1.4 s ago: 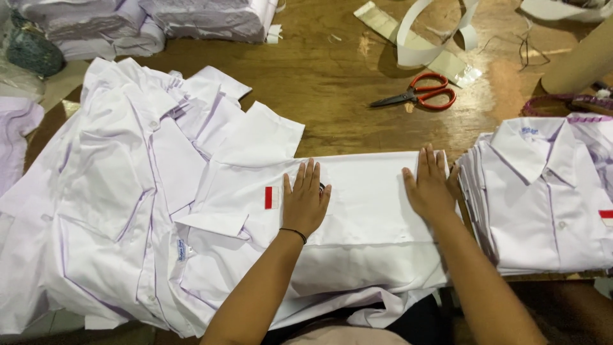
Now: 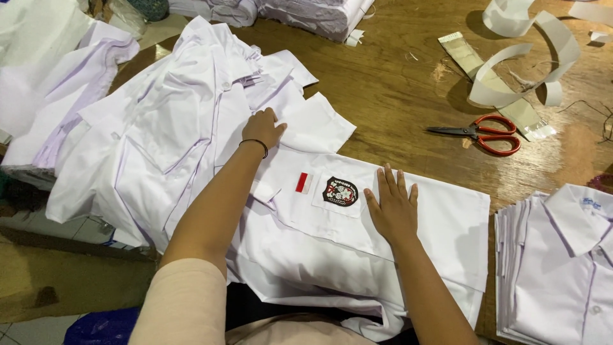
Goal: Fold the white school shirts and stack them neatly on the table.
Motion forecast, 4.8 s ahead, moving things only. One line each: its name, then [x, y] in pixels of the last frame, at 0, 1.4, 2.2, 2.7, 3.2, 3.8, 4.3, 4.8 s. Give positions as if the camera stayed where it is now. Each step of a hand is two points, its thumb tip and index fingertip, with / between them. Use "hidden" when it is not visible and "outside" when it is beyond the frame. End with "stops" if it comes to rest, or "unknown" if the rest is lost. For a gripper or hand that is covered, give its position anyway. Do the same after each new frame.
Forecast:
left hand: [285, 126]/[274, 122] [350, 187]/[344, 160] [347, 184]/[344, 160] [347, 183]/[344, 160] [348, 184]/[344, 160] [321, 171]/[308, 149] [369, 184]/[367, 157] [365, 187]/[363, 166]
right hand: [367, 189]/[379, 172] [416, 208]/[434, 190] [359, 213]/[378, 190] [433, 237]/[450, 217] [352, 192]/[364, 169] [382, 188]/[395, 169] stops

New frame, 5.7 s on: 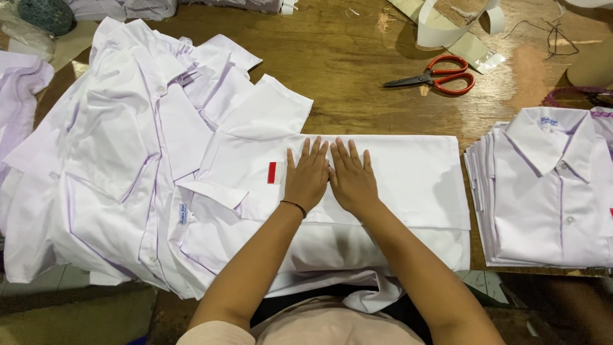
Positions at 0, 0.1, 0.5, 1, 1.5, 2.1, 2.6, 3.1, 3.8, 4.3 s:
right hand: [328, 170]/[333, 146] [330, 168]/[336, 147] [375, 167]/[390, 145] [414, 161]/[434, 143] [318, 168]/[326, 144] [379, 164]/[392, 144] [364, 168]/[380, 144] [344, 174]/[355, 149] [400, 167]/[417, 144] [355, 174]/[365, 151]

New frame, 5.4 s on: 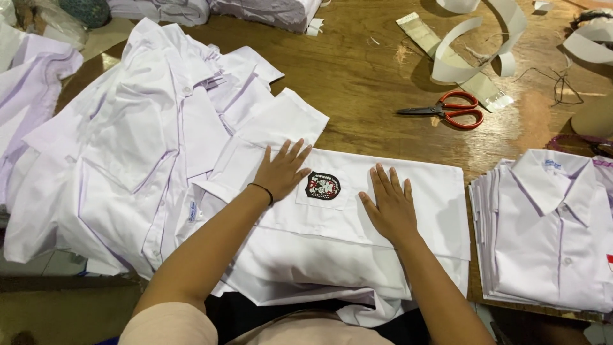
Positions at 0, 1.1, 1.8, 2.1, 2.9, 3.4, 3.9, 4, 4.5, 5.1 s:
left hand: [310, 168]/[310, 148] [327, 141]/[321, 124] [307, 143]/[304, 127] [309, 132]/[304, 115] [326, 187]/[320, 160] [294, 173]/[287, 152] [333, 205]/[328, 179] [331, 206]/[328, 179] stops
right hand: [360, 193]/[372, 172] [360, 194]/[372, 174] [360, 195]/[372, 174] [361, 196]/[373, 175] [360, 195]/[372, 174] [360, 194]/[371, 174] [349, 197]/[363, 172] [329, 203]/[340, 174] [409, 192]/[427, 172] [305, 183]/[315, 160]

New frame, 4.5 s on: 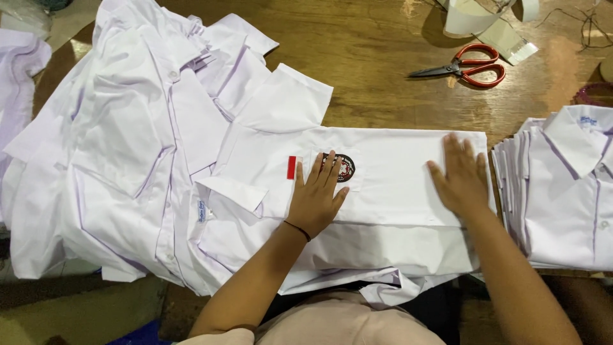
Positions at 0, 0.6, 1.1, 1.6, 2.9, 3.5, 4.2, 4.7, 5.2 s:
left hand: [346, 188]/[340, 159] [345, 191]/[338, 162] [348, 188]/[339, 160] [348, 188]/[339, 160] [310, 262]/[311, 227] [270, 227]/[275, 217] [298, 214]/[297, 214] [297, 212]/[293, 207] [296, 211]/[292, 210]
right hand: [428, 164]/[445, 139] [316, 165]/[323, 139] [420, 153]/[435, 131] [378, 182]/[392, 152] [415, 214]/[415, 184] [378, 231]/[371, 217] [378, 227]/[373, 216] [377, 228]/[372, 215] [366, 222]/[360, 209]

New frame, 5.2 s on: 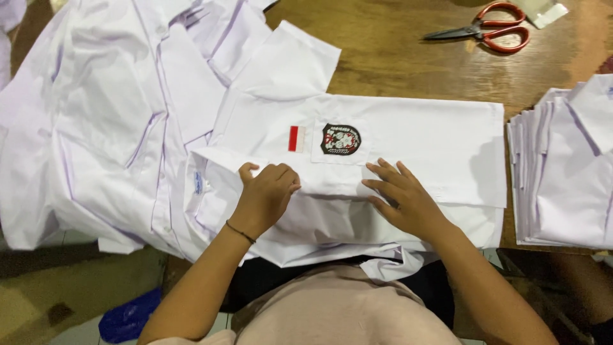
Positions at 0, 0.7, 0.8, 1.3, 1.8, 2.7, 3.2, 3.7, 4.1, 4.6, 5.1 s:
red-handled scissors: [479, 31] [476, 33] [474, 33] [477, 35] [466, 40] [360, 199] [366, 197] [375, 197] [374, 198] [379, 197] [381, 199]
white school shirt with badge and flag patch: [343, 170] [344, 170] [343, 169] [343, 171] [341, 170] [331, 169] stops
left hand: [296, 185]/[292, 185] [291, 188]/[291, 186] [291, 187]/[291, 185] [288, 185]/[289, 184] [290, 187]/[289, 183] [289, 192]/[290, 174] [288, 185]/[289, 177] [294, 223]/[299, 206] [288, 202]/[292, 188] [286, 208]/[284, 191] [299, 192]/[298, 180]
right hand: [369, 198]/[363, 185] [496, 56]/[493, 24] [499, 56]/[489, 27] [493, 45]/[488, 25] [467, 63]/[485, 53] [358, 218]/[384, 197] [367, 218]/[389, 195] [375, 217]/[391, 196] [373, 220]/[391, 201] [378, 220]/[395, 200] [381, 222]/[398, 207]

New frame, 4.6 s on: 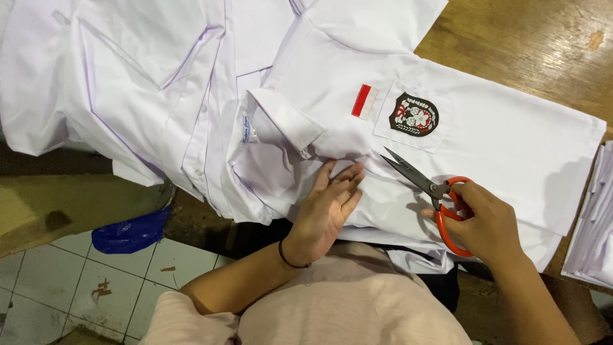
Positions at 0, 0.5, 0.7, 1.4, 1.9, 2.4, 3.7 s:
red-handled scissors: [440, 193] [441, 194] [440, 192] [432, 195] [434, 199] [427, 198] [427, 198]
left hand: [345, 182]/[339, 160] [361, 168]/[358, 151] [365, 160]/[361, 149] [365, 162]/[360, 149] [368, 162]/[364, 164] [368, 166]/[363, 163] [367, 168]/[362, 164]
right hand: [426, 214]/[452, 198] [428, 217]/[453, 206] [426, 215]/[452, 198] [420, 213]/[449, 197] [424, 214]/[451, 201] [413, 218]/[440, 206] [423, 203]/[450, 213]

